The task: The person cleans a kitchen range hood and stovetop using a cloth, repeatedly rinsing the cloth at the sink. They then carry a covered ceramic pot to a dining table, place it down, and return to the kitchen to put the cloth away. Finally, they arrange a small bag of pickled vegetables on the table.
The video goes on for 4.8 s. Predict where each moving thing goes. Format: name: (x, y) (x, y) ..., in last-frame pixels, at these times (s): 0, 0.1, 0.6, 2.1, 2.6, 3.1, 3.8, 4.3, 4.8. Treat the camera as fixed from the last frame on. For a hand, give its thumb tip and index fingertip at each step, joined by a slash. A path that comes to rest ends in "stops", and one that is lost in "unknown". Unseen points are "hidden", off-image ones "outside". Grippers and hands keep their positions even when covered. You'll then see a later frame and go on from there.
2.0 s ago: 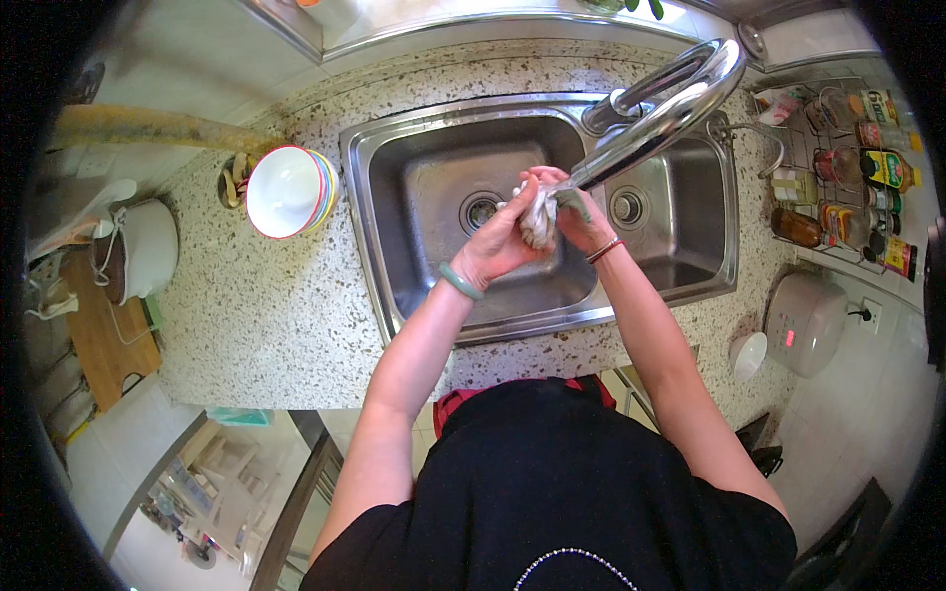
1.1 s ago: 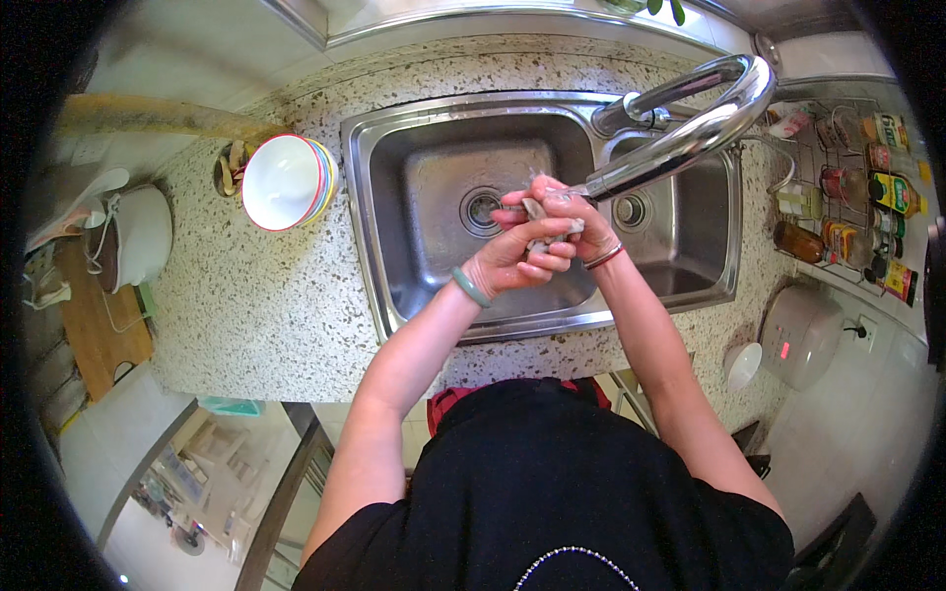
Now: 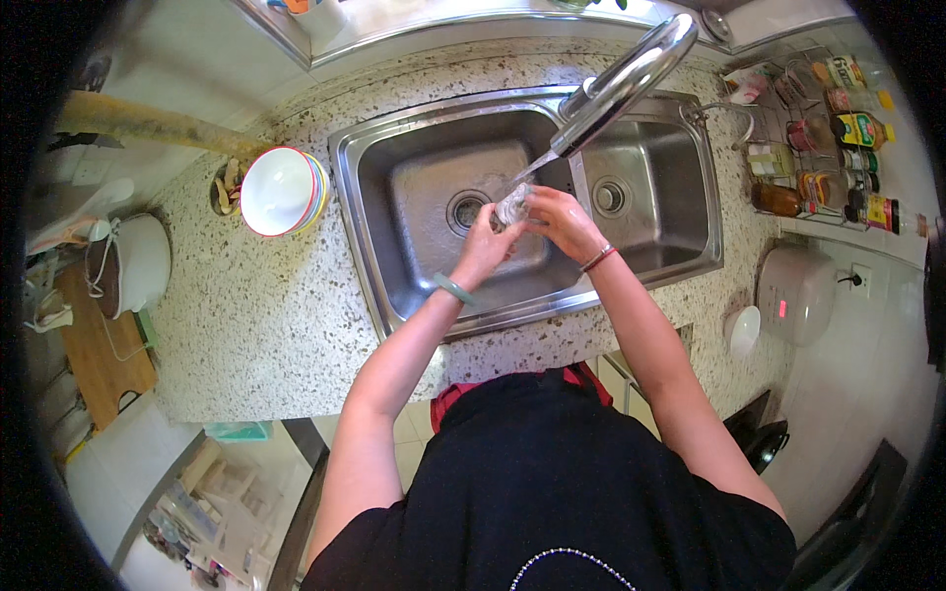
white cleaning cloth: (511, 207) (524, 206) (568, 235) (748, 579) (800, 579) (840, 534) (855, 527) (839, 543) (838, 529)
left hand: (525, 222)/(508, 210) (524, 220)/(519, 218) (572, 212)/(575, 211) (750, 574)/(749, 578) (778, 568)/(786, 563) (800, 541)/(811, 520) (797, 543)/(801, 537) (802, 534)/(807, 524) (805, 535)/(812, 525)
right hand: (531, 191)/(521, 193) (538, 208)/(534, 198) (592, 261)/(583, 230) (737, 581)/(750, 581) (790, 575)/(797, 583) (825, 537)/(836, 537) (847, 523)/(854, 525) (833, 536)/(839, 538) (823, 533)/(833, 533)

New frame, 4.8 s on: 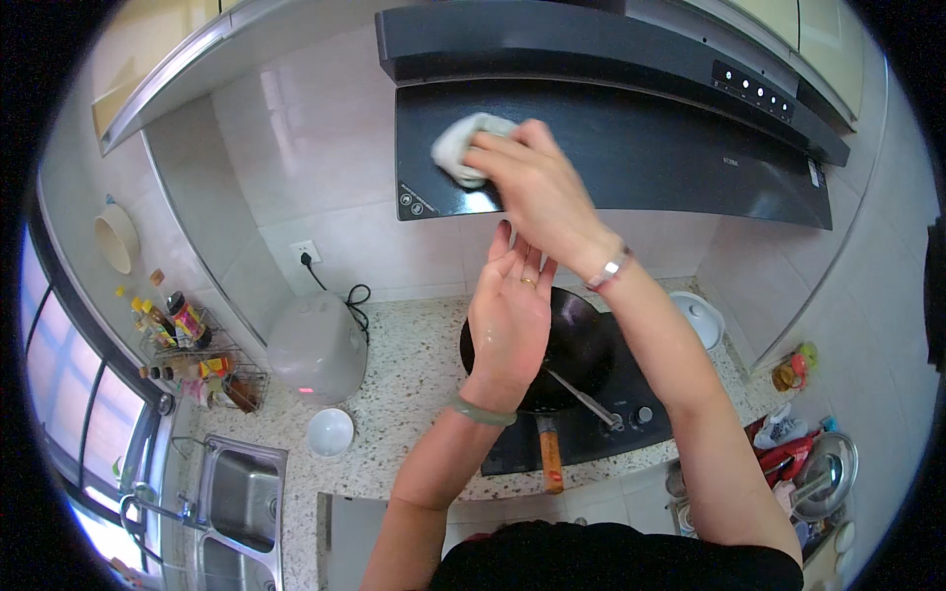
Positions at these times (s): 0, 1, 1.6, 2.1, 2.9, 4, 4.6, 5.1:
white cleaning cloth: (469, 148) (652, 189) (470, 151) (715, 154) (681, 161) (761, 178) (822, 211) (791, 212)
left hand: (515, 248)/(526, 218) (570, 258)/(576, 226) (518, 245)/(549, 216) (610, 238)/(625, 223) (670, 233)/(685, 219) (744, 232)/(748, 222) (775, 238)/(777, 231) (727, 241)/(725, 229)
right hand: (513, 178)/(482, 155) (666, 226)/(658, 196) (501, 186)/(479, 162) (714, 177)/(708, 154) (695, 200)/(690, 173) (768, 208)/(766, 189) (823, 223)/(824, 208) (791, 236)/(793, 216)

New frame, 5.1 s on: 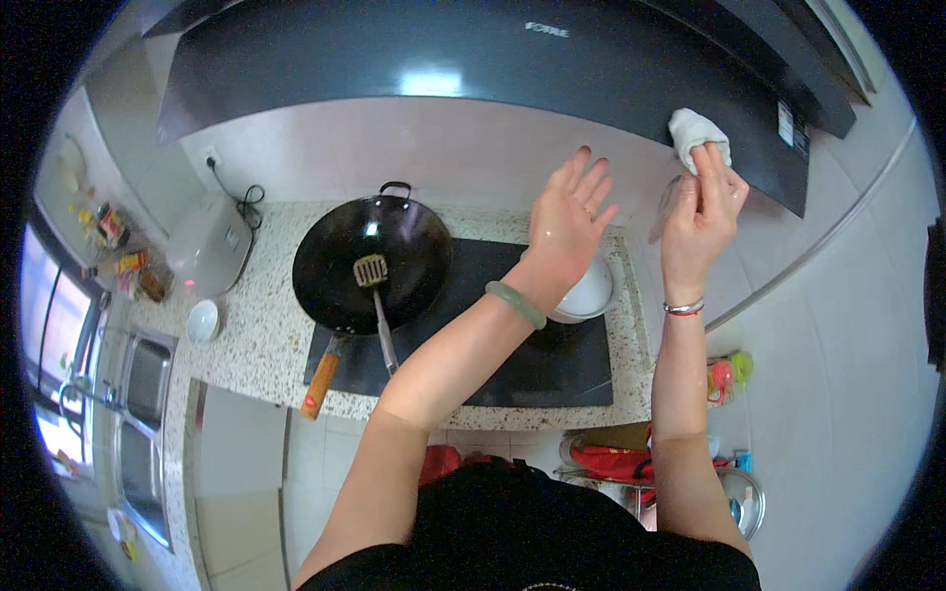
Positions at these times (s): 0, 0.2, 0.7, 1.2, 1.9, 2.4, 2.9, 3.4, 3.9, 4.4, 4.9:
white cleaning cloth: (696, 140) (546, 143) (436, 207) (431, 234) (467, 312) (493, 266) (442, 325) (335, 334) (405, 378) (537, 383) (510, 346)
left hand: (570, 162)/(590, 152) (525, 160)/(557, 150) (402, 197)/(402, 180) (399, 234)/(420, 215) (461, 324)/(450, 312) (488, 297)/(477, 287) (465, 333)/(452, 319) (346, 359)/(329, 344) (422, 397)/(403, 385) (553, 404)/(536, 387) (542, 367)/(519, 349)
right hand: (692, 179)/(696, 145) (578, 180)/(567, 146) (459, 182)/(448, 177) (438, 240)/(436, 217) (480, 324)/(477, 300) (476, 295)/(481, 270) (462, 334)/(448, 329) (349, 369)/(339, 351) (422, 411)/(411, 396) (550, 410)/(540, 399) (521, 381)/(509, 358)

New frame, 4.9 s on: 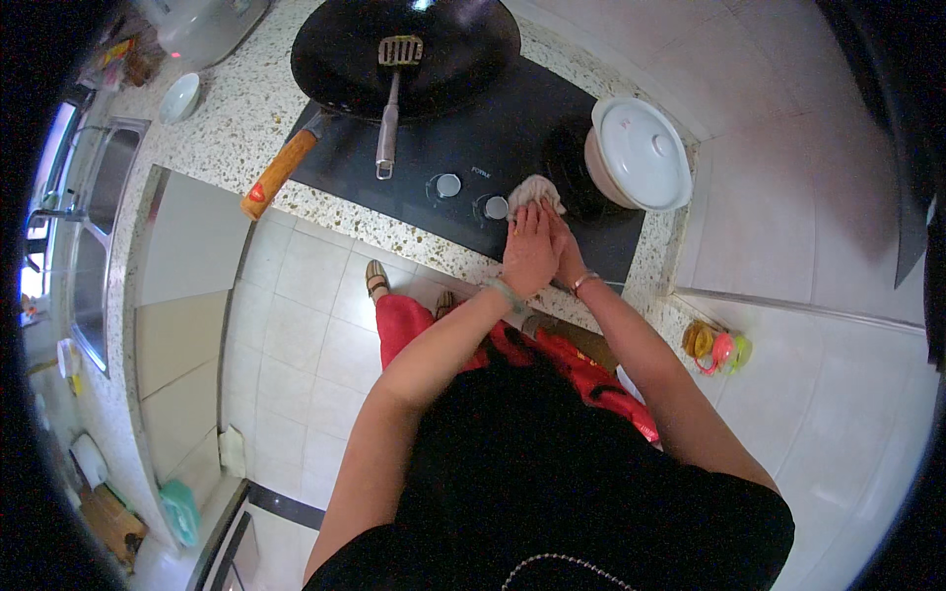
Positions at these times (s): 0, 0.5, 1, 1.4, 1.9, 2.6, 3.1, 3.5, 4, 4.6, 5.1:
white cleaning cloth: (534, 197) (474, 152) (500, 130) (540, 201) (525, 244) (295, 171) (272, 115) (299, 113) (201, 137) (175, 143) (167, 131)
small white bowl: (180, 98) (180, 98) (180, 98) (180, 98) (180, 98) (180, 98) (180, 98) (180, 98) (180, 98) (206, 85) (215, 74)
left hand: (561, 236)/(542, 204) (530, 185)/(513, 153) (533, 155)/(512, 137) (577, 243)/(560, 216) (549, 290)/(534, 249) (303, 188)/(289, 171) (231, 170)/(238, 159) (230, 191)/(242, 192) (187, 187)/(205, 184) (203, 100)/(207, 93) (163, 141)/(164, 136)
right hand: (529, 241)/(526, 209) (486, 186)/(472, 168) (502, 169)/(499, 148) (546, 253)/(550, 225) (514, 283)/(520, 257) (298, 191)/(293, 182) (279, 121)/(272, 102) (291, 121)/(298, 103) (201, 156)/(198, 144) (172, 164)/(171, 153) (166, 158)/(166, 142)

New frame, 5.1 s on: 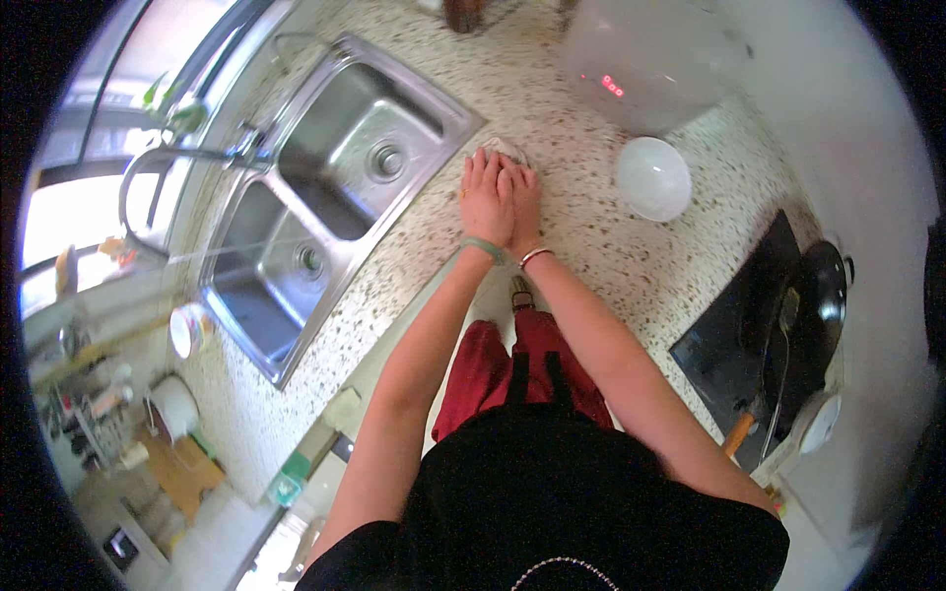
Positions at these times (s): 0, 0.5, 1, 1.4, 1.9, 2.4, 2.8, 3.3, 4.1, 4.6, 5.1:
white cleaning cloth: (504, 155) (379, 255) (303, 261) (331, 215) (295, 158) (314, 96) (294, 158) (261, 270) (248, 187) (215, 267) (240, 169)
left hand: (505, 176)/(495, 156) (387, 278)/(382, 263) (311, 289)/(303, 270) (341, 230)/(335, 218) (304, 169)/(295, 162) (309, 151)/(302, 145) (300, 208)/(303, 201) (261, 267)/(266, 264) (257, 209)/(255, 187) (223, 273)/(219, 262) (257, 190)/(260, 162)
right hand: (489, 190)/(494, 166) (385, 277)/(382, 268) (315, 283)/(310, 278) (339, 233)/(336, 224) (304, 162)/(306, 154) (317, 115)/(314, 103) (296, 177)/(293, 170) (269, 270)/(272, 270) (271, 190)/(265, 206) (268, 209)/(266, 227) (278, 197)/(279, 207)

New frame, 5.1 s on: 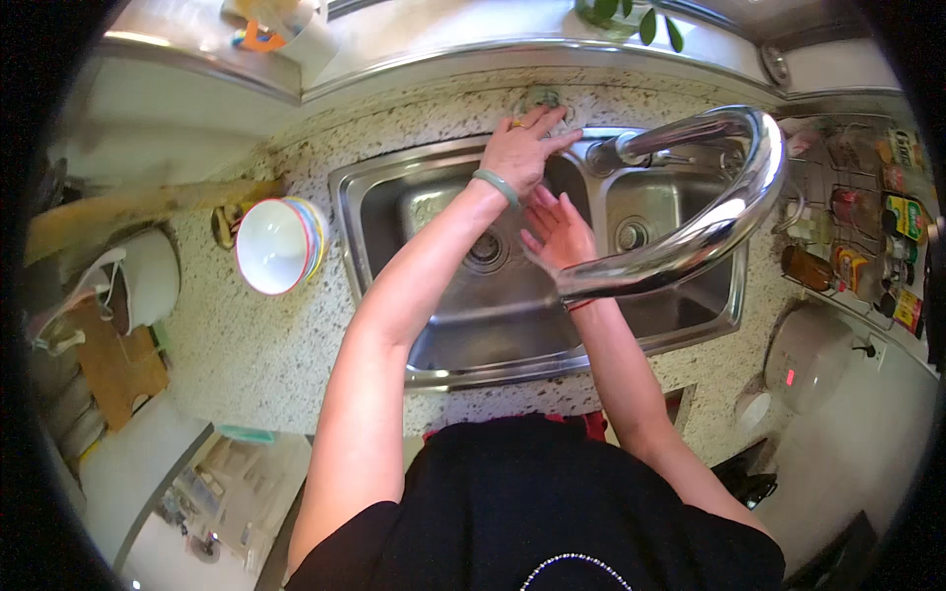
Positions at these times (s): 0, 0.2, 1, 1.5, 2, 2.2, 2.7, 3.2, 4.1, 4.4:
white cleaning cloth: (538, 105) (463, 128) (391, 355) (531, 344) (533, 220) (522, 212) (512, 243) (506, 226) (521, 241) (535, 231)
left hand: (539, 154)/(576, 136) (465, 174)/(494, 145) (412, 377)/(410, 357) (544, 373)/(552, 358) (520, 219)/(522, 213) (519, 216)/(526, 207) (503, 202)/(530, 200) (520, 228)/(530, 235) (537, 245)/(537, 264) (532, 226)/(535, 255)
right hand: (561, 195)/(534, 191) (540, 213)/(514, 209) (544, 241)/(523, 231) (572, 252)/(546, 243) (537, 218)/(534, 206) (526, 202)/(525, 207) (523, 204)/(508, 210) (525, 222)/(514, 213) (512, 194)/(506, 213) (555, 202)/(521, 203)

